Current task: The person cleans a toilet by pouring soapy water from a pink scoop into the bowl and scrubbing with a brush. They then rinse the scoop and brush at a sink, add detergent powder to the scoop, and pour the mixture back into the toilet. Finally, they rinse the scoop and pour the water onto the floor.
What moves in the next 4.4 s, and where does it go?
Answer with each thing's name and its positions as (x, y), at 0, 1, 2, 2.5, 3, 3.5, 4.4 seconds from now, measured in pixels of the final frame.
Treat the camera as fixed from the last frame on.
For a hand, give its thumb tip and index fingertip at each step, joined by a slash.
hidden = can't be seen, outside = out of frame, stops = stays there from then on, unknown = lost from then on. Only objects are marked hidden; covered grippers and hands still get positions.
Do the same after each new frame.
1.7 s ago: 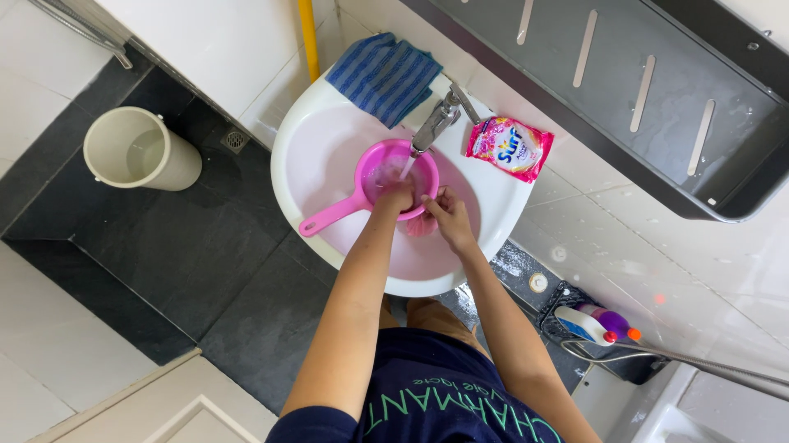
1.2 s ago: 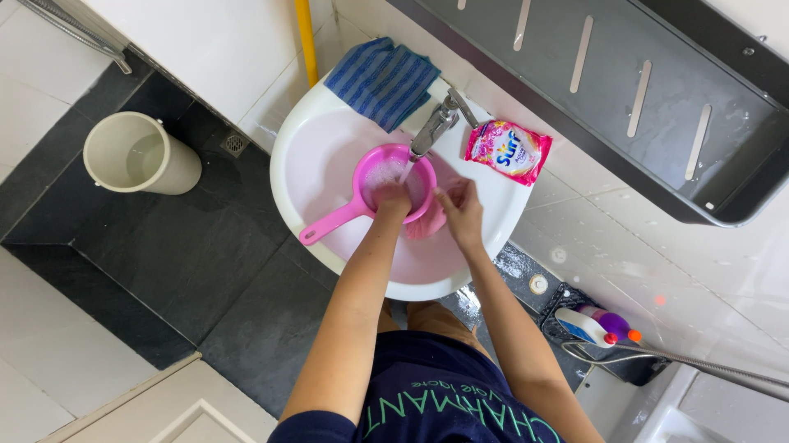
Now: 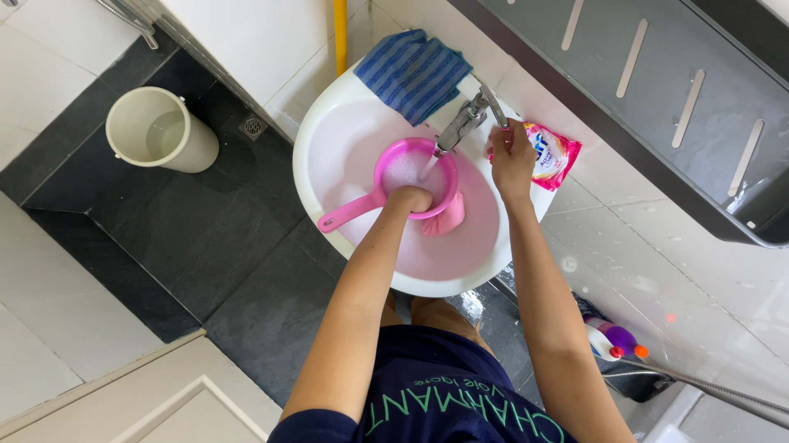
chrome faucet lever: (492, 105) (490, 100) (490, 100) (470, 99) (476, 96) stops
left hand: (424, 206)/(423, 209) (419, 192)/(419, 191) (379, 168)/(373, 146) (383, 160)/(383, 137) (412, 186)/(413, 183) (421, 195)/(423, 178) (412, 202)/(409, 208)
right hand: (498, 129)/(500, 123) (460, 169)/(461, 161) (387, 194)/(382, 191) (469, 105)/(464, 96) (470, 109)/(474, 117) (458, 155)/(455, 137) (442, 191)/(449, 182)

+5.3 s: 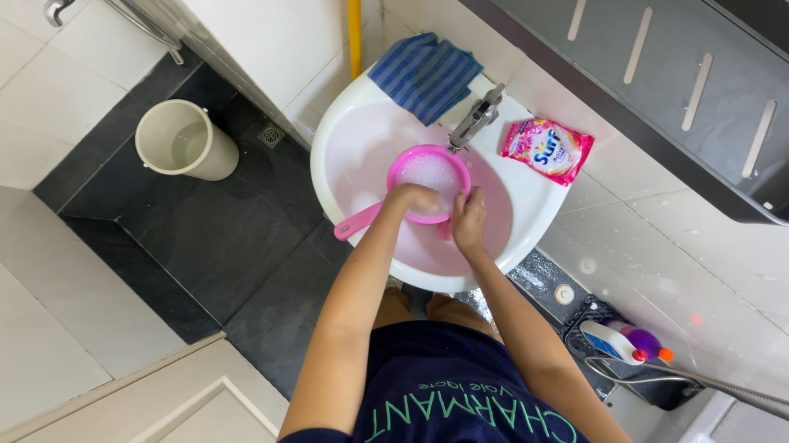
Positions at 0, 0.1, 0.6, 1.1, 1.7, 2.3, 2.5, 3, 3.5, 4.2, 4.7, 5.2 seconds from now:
pink plastic scoop: (428, 185) (427, 185) (431, 188) (427, 185) (465, 223) (566, 382) outside outside outside outside outside outside
left hand: (434, 208)/(432, 208) (433, 212)/(436, 214) (444, 149)/(428, 149) (409, 196)/(391, 179) (432, 270)/(428, 255) (520, 410)/(517, 393) outside outside outside outside outside outside
right hand: (461, 190)/(464, 194) (461, 191)/(465, 195) (461, 191)/(464, 196) (459, 193)/(462, 202) (497, 242)/(497, 243) (613, 407)/(599, 400) outside outside outside outside outside outside

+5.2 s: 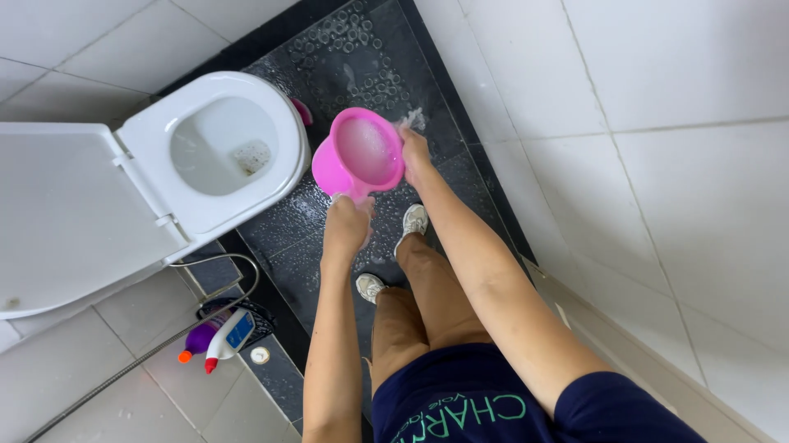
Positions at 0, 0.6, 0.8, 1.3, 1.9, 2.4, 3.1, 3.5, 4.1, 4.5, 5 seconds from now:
pink plastic scoop: (360, 155) (326, 140) (322, 102) outside (72, 18) (117, 14) (450, 88) (548, 290) outside outside outside
left hand: (369, 197)/(364, 213) (340, 169)/(328, 183) (339, 137)/(327, 146) (239, 11)/(232, 29) (119, 60)/(118, 63) (185, 57)/(169, 52) (410, 159)/(416, 128) (478, 306)/(494, 297) (486, 409)/(515, 431) outside outside
right hand: (403, 126)/(388, 129) (462, 188)/(457, 188) (488, 199)/(484, 197) (488, 194)/(483, 192) (361, 136)/(355, 131) (384, 171)/(381, 166) (419, 256)/(418, 249) (409, 353)/(411, 347) (395, 414)/(398, 407) (372, 429)/(377, 423) outside

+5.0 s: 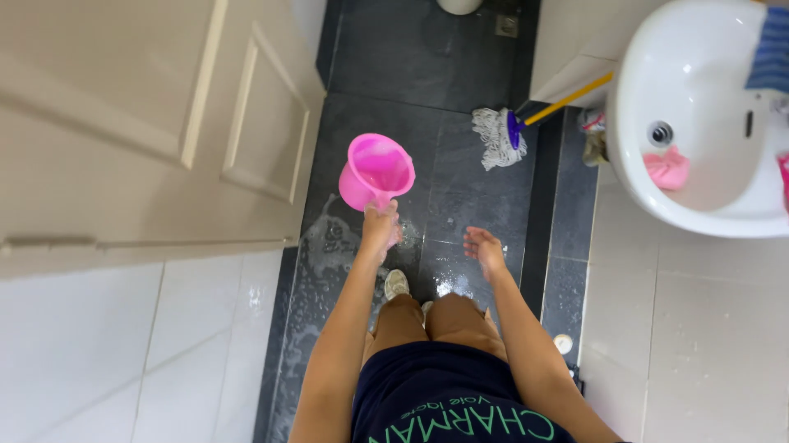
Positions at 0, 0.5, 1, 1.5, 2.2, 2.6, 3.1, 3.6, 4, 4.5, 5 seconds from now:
pink plastic scoop: (376, 174) (606, 85) (756, 51) (766, 92) (743, 103) (743, 88) (659, 6) (488, 54) (547, 107) (400, 77) (346, 77)
left hand: (396, 203)/(385, 200) (565, 141)/(561, 132) (722, 110)/(708, 96) (719, 132)/(702, 113) (698, 131)/(677, 124) (702, 124)/(678, 122) (624, 93)/(610, 91) (482, 142)/(480, 124) (504, 180)/(506, 154) (386, 152)/(387, 129) (351, 147)/(348, 130)
right hand: (475, 232)/(468, 229) (666, 203)/(660, 194) outside outside outside outside (752, 19)/(743, 8) (495, 126)/(476, 125) (505, 124)/(488, 116) (449, 82)/(436, 85) (545, 121)/(545, 113)

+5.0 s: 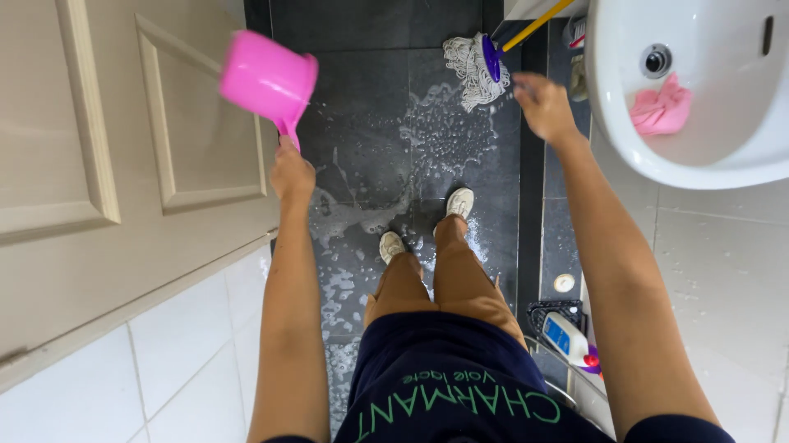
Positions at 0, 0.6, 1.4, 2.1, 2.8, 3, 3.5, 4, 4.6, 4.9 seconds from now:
pink plastic scoop: (270, 80) (451, 18) outside (767, 22) (751, 15) (746, 12) outside outside outside outside
left hand: (299, 161)/(290, 142) (452, 93)/(447, 103) (737, 67)/(690, 68) (719, 99)/(687, 69) (705, 90)/(678, 59) (690, 93)/(674, 55) outside outside outside outside
right hand: (514, 91)/(515, 78) (615, 216)/(609, 202) outside outside outside outside outside outside outside outside

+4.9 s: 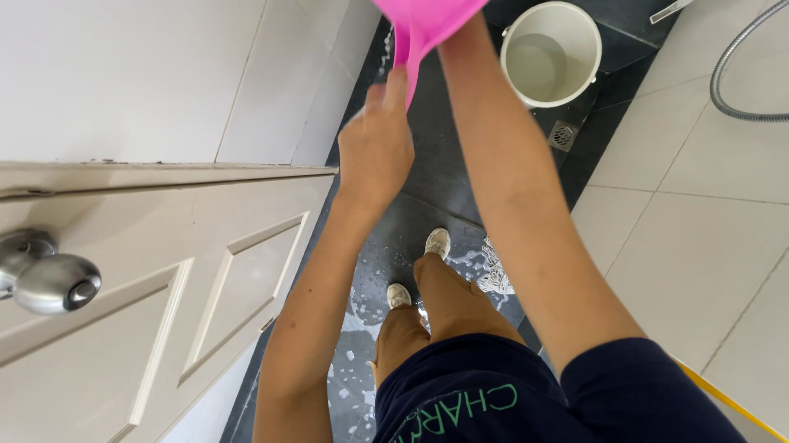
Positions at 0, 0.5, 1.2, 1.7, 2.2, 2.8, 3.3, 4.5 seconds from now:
pink plastic scoop: (427, 12) (485, 22) (517, 190) (658, 429) outside outside outside outside
left hand: (396, 122)/(396, 70) (429, 140)/(435, 88) (476, 227)/(478, 205) (517, 386)/(540, 359) outside outside outside outside
right hand: (481, 50)/(446, 47) (529, 19)/(500, 18) (583, 234)/(592, 222) (622, 419)/(640, 404) outside outside outside outside

